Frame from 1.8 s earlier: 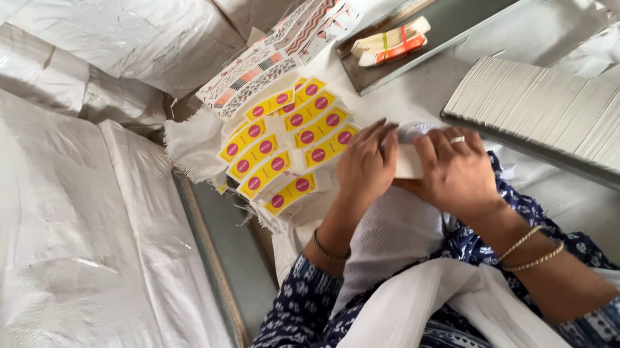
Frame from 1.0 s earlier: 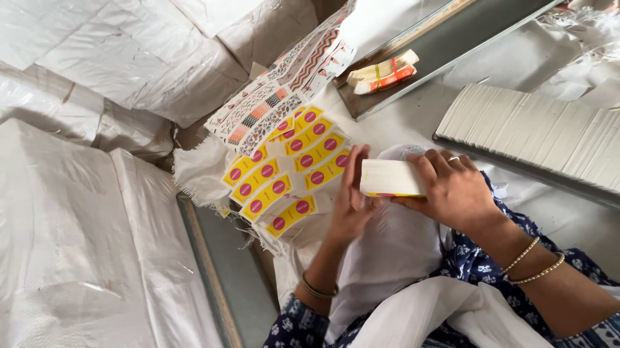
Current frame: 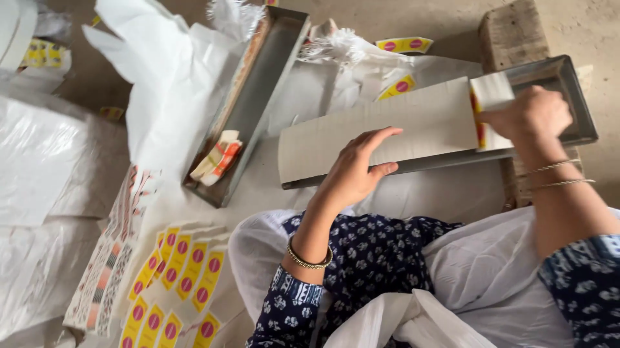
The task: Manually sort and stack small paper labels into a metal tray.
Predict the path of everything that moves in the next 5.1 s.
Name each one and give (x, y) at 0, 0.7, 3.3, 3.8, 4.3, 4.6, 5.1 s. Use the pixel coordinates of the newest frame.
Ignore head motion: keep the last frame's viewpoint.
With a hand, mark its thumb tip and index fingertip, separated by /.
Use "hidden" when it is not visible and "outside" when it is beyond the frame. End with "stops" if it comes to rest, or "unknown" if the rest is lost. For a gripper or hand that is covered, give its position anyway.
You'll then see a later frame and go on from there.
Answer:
bunch of yellow paper labels: hidden hidden (144, 343) (155, 331) outside (139, 341) outside
left hand: (397, 167)/(396, 130) (471, 124)/(458, 83) (124, 338)/(92, 344) (143, 340)/(121, 331) outside/(138, 335) (160, 337)/(146, 324) outside
right hand: (479, 121)/(530, 113) (508, 73)/(516, 77) (293, 281)/(275, 268) outside outside/(170, 342) outside/(172, 339) outside

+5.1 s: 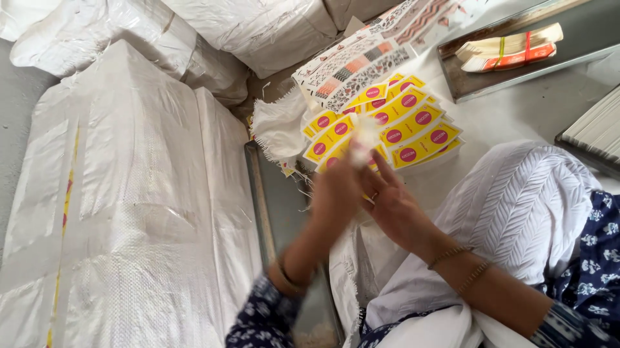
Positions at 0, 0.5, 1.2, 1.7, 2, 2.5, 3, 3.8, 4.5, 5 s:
bunch of yellow paper labels: (341, 147) (560, 216) outside outside outside outside (566, 154) outside outside outside
left hand: (357, 165)/(354, 139) (520, 192)/(509, 148) outside outside outside outside (584, 159)/(573, 146) outside outside outside
right hand: (390, 193)/(373, 154) outside/(618, 216) outside outside outside outside outside outside outside outside

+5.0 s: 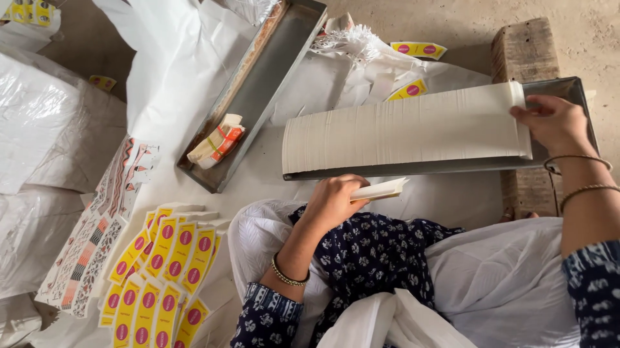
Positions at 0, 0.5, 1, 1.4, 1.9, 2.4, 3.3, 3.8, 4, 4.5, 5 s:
bunch of yellow paper labels: (378, 190) (377, 191) (378, 192) (378, 191) (375, 188) (375, 188) (351, 162) (406, 163) (420, 163) (410, 183) (331, 161)
left hand: (369, 200)/(361, 191) (368, 201)/(362, 193) (369, 201)/(365, 191) (367, 200)/(360, 193) (366, 198)/(361, 190) (365, 198)/(362, 189) (351, 166)/(347, 160) (393, 159)/(389, 159) (417, 177)/(392, 151) (387, 176)/(377, 177) (321, 151)/(333, 153)
right hand: (513, 110)/(530, 100) (518, 94)/(521, 87) (503, 102)/(515, 83) (512, 102)/(523, 95) (517, 161)/(532, 93) (515, 166)/(529, 96) (487, 90)/(506, 74) (403, 168)/(405, 164) (411, 168)/(414, 163) (421, 177)/(416, 177) (460, 148)/(454, 154)

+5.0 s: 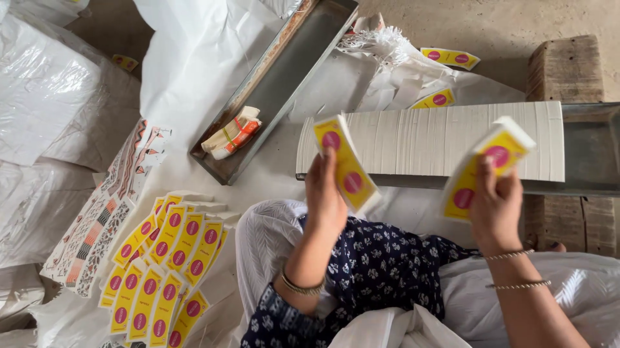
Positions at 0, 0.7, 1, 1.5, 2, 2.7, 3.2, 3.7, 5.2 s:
bunch of yellow paper labels: (346, 164) (492, 184) outside outside outside outside outside outside (576, 97)
left hand: (336, 155)/(348, 156) (464, 206)/(453, 155) (610, 262)/outside (580, 230)/(592, 202) outside outside outside outside (464, 158)/(463, 132)
right hand: (483, 159)/(475, 164) (495, 199)/(484, 206) outside outside outside outside outside outside (558, 100)/(589, 93)

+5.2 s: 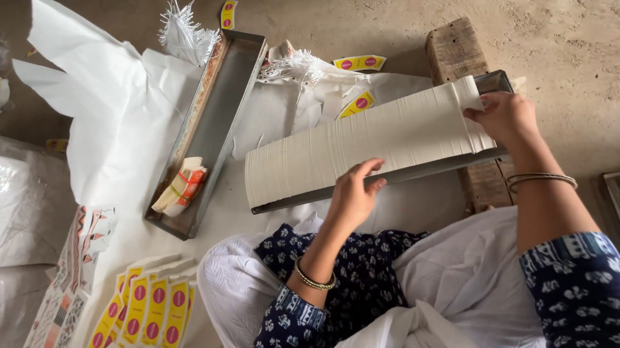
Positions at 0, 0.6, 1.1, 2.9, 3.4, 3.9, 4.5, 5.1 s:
bunch of yellow paper labels: (472, 114) (486, 114) (486, 114) hidden hidden hidden hidden hidden
left hand: (387, 182)/(382, 159) (496, 161)/(476, 100) (477, 160)/(508, 121) (127, 307)/(111, 304) (163, 343)/(107, 331) outside/(133, 332) outside/(113, 338) outside
right hand: (463, 116)/(486, 107) (500, 80)/(506, 77) (495, 72)/(508, 69) unknown

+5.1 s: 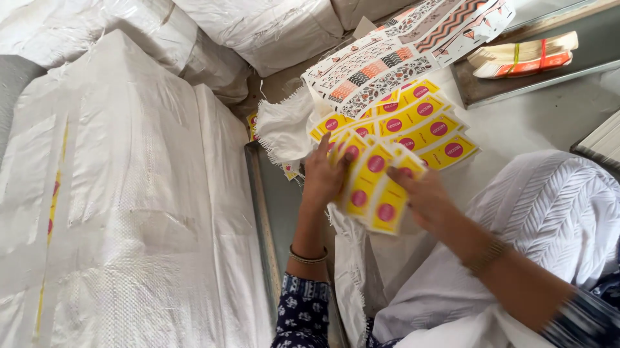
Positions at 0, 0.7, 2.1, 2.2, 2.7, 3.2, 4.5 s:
fanned bunch of yellow paper labels: (373, 179) (581, 330) outside outside outside outside outside
left hand: (350, 153)/(326, 127) (523, 302)/(534, 269) (602, 301)/(598, 273) outside outside/(599, 266) outside outside
right hand: (389, 171)/(391, 161) (594, 343)/(587, 319) (617, 303)/outside outside outside outside outside

